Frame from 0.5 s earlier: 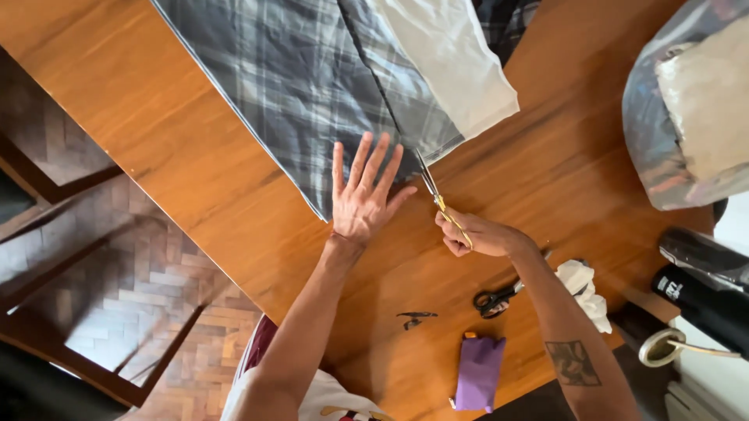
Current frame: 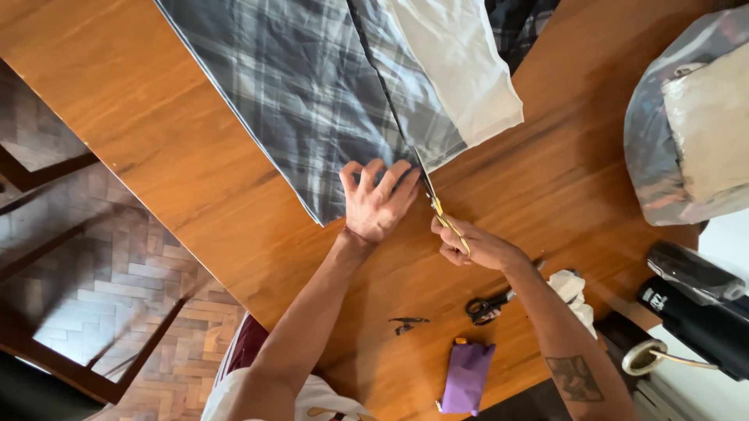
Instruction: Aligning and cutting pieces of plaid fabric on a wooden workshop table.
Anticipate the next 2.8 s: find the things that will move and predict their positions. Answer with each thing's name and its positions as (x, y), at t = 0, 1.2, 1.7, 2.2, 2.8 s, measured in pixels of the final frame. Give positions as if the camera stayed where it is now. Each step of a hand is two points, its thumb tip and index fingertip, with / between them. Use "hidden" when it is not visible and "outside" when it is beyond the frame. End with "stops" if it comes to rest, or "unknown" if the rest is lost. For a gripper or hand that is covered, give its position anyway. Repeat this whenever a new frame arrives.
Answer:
left hand: (414, 184)/(415, 169) (405, 190)/(413, 178) (406, 194)/(414, 179) (407, 199)/(415, 182) (410, 204)/(417, 188)

